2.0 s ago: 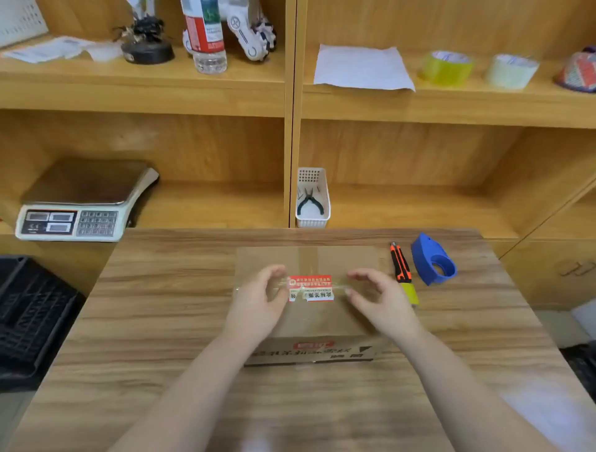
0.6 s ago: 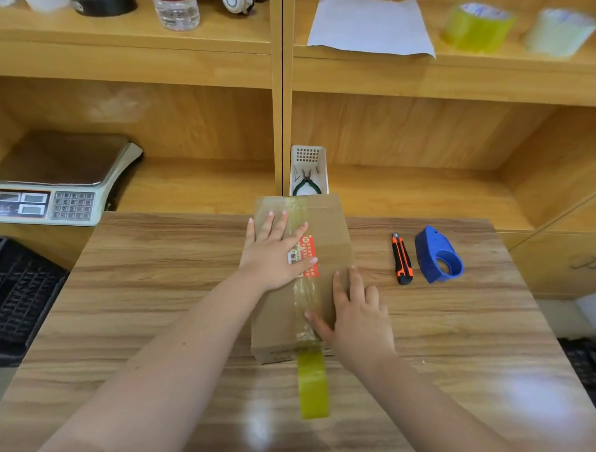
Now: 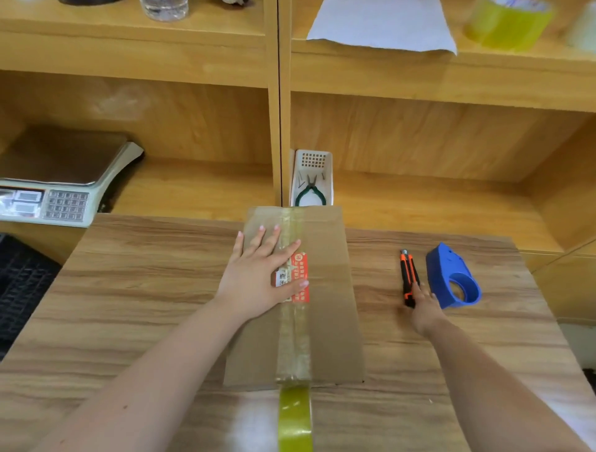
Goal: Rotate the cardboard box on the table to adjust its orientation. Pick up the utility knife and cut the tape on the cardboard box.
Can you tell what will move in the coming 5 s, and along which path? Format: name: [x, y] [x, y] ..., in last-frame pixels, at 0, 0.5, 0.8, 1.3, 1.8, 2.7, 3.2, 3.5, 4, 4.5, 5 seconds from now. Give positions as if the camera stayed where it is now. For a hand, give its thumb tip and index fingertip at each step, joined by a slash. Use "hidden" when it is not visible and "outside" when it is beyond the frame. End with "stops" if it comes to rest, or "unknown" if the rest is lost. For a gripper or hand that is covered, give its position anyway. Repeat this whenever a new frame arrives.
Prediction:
yellow tape roll: [295, 424] [295, 424] [295, 424] [295, 424] [297, 437] [297, 445] outside outside outside outside outside
orange and black utility knife: [410, 278] [394, 323] [391, 320] [420, 344] [388, 408] [372, 429] [368, 437] [364, 433] [357, 437] [350, 436] [351, 435]
left hand: [307, 279]/[299, 236] [309, 282]/[299, 240] [279, 275]/[272, 263] [261, 446]/[258, 432] [308, 428]/[307, 448] [307, 437]/[302, 446] [307, 446]/outside [300, 447]/outside outside [302, 449]/outside outside/[295, 449]
right hand: [411, 309]/[415, 283] [390, 364]/[402, 340] [386, 346]/[403, 340] [401, 358]/[403, 341] [387, 442]/[373, 398] [384, 442]/[364, 417] [370, 439]/[369, 437] [376, 450]/outside outside/[373, 435] [357, 450]/[363, 418] [362, 449]/[364, 413]

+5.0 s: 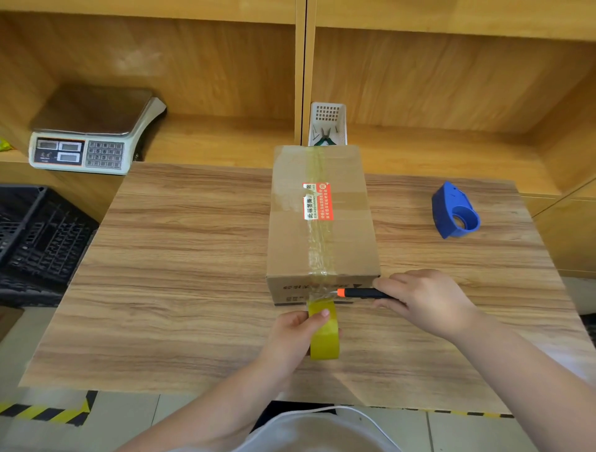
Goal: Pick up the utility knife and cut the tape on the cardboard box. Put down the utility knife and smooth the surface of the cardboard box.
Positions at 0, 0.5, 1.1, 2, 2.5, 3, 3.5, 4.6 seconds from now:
yellow tape roll: [323, 330] [324, 332] [319, 331] [315, 337] [316, 337] [293, 338] [293, 339] [292, 349]
orange and black utility knife: [369, 294] [370, 297] [361, 298] [397, 311] [450, 296] [396, 312] [389, 316] [391, 392]
left hand: [336, 311]/[323, 321] [333, 309]/[326, 329] [328, 310]/[321, 333] [320, 328]/[324, 343] [325, 327]/[317, 346] [309, 356]/[295, 354] [313, 359]/[297, 337] [271, 255]/[271, 230]
right hand: [378, 297]/[378, 286] [377, 298]/[380, 288] [367, 300]/[374, 290] [395, 320]/[421, 318] [456, 299]/[461, 316] [400, 303]/[400, 316] [390, 300]/[400, 310] [359, 257]/[355, 233]

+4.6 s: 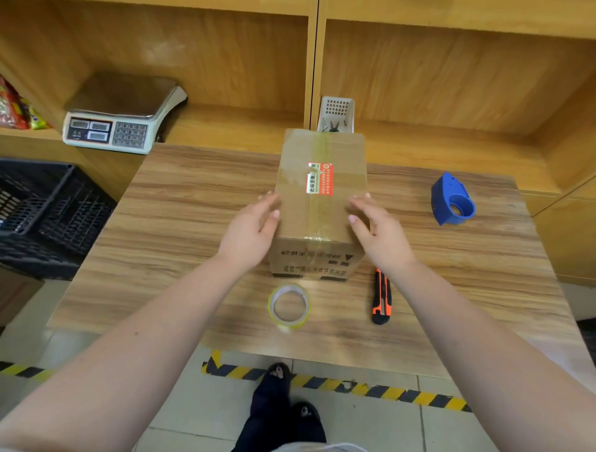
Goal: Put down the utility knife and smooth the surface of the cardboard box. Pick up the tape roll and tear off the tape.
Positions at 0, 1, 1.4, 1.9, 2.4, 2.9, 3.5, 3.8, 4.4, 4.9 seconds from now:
yellow tape roll: [290, 306] [290, 306] [290, 306] [290, 306] [290, 306] [290, 306] [290, 306] [290, 306] [294, 300] [293, 289]
left hand: [274, 213]/[276, 193] [310, 242]/[315, 211] [318, 253]/[316, 209] [315, 245]/[315, 213] [317, 243]/[318, 207] [302, 236]/[317, 206] [285, 279]/[298, 260] [292, 324]/[297, 303] [300, 318]/[296, 314] [296, 310]/[291, 302]
right hand: [352, 218]/[350, 198] [325, 246]/[332, 215] [318, 255]/[332, 215] [327, 253]/[334, 221] [319, 245]/[330, 212] [335, 242]/[331, 210] [337, 280]/[332, 257] [322, 322]/[323, 298] [304, 315]/[313, 292] [308, 292]/[309, 283]

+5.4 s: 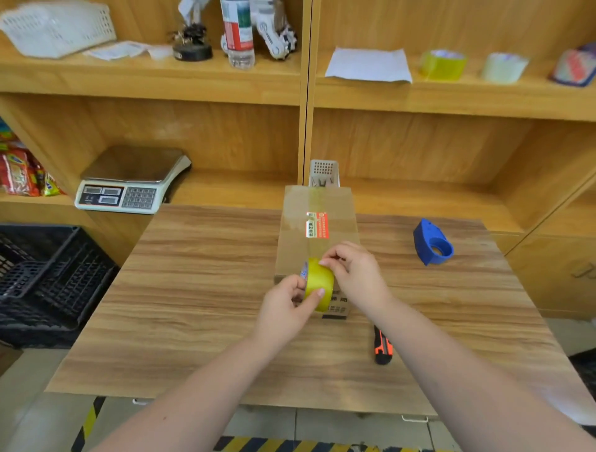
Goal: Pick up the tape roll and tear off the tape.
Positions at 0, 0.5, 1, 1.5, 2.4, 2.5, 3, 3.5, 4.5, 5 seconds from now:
yellow tape roll: [318, 284] [330, 237] [346, 180] [358, 141] [358, 110] [358, 110] [350, 120] [351, 137] [360, 155] [360, 156]
left hand: [322, 292]/[311, 298] [336, 230]/[323, 243] [354, 158]/[333, 181] [372, 95]/[348, 74] [362, 14]/outside [362, 18]/outside [354, 47]/[355, 18] [344, 50]/[349, 46] [359, 65]/[364, 56] [358, 83]/[359, 72]
right hand: [324, 262]/[324, 264] [341, 204]/[340, 209] [363, 128]/[359, 135] [367, 46]/[372, 49] [384, 34]/outside [381, 35]/outside [379, 58]/[370, 25] [365, 62]/[364, 53] [388, 81]/[367, 73] [377, 89]/[374, 62]

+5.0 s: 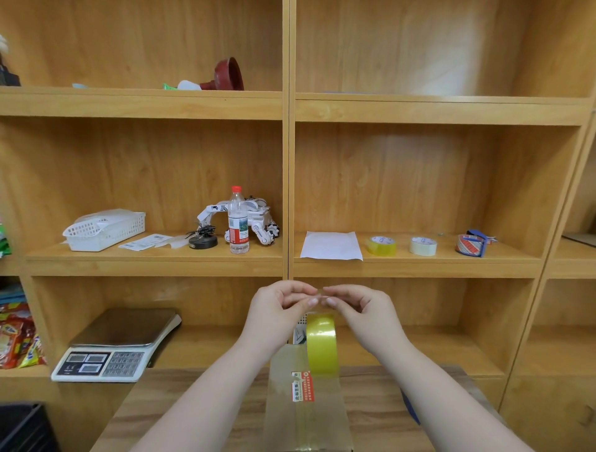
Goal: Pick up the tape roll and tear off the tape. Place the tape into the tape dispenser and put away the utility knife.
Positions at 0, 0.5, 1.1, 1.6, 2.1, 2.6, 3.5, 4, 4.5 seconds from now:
yellow tape roll: [322, 345] [318, 334] [321, 331] [327, 331] [333, 324] [319, 329] [397, 352] [458, 378] [453, 394]
left hand: [317, 299]/[316, 292] [315, 287]/[319, 288] [320, 282]/[322, 282] [312, 301]/[317, 330] [337, 309]/[342, 319] [321, 324]/[323, 324] [397, 358]/[397, 356] [397, 392]/[397, 381] [397, 410]/[396, 399]
right hand: [328, 301]/[323, 290] [329, 290]/[327, 292] [328, 284]/[326, 288] [334, 285]/[332, 289] [343, 295]/[343, 298] [325, 312]/[328, 316] [401, 346]/[404, 350] [456, 391]/[458, 390] [456, 409]/[453, 403]

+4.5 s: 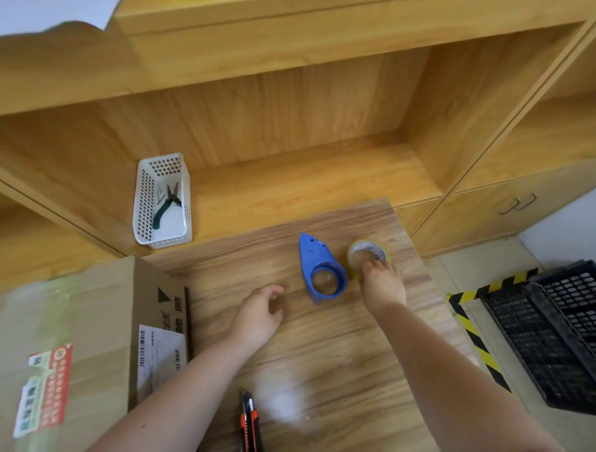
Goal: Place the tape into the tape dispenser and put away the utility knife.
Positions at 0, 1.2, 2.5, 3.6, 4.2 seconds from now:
orange and black utility knife: [250, 426] outside [242, 272] [267, 275] [281, 277]
left hand: [279, 311]/[282, 291] outside/[238, 450] [214, 249]/[238, 247] [256, 263]/[254, 258] [276, 269]/[270, 261]
right hand: [366, 281]/[364, 271] outside [230, 276]/[218, 282] [273, 305]/[274, 306] [284, 304]/[287, 303]

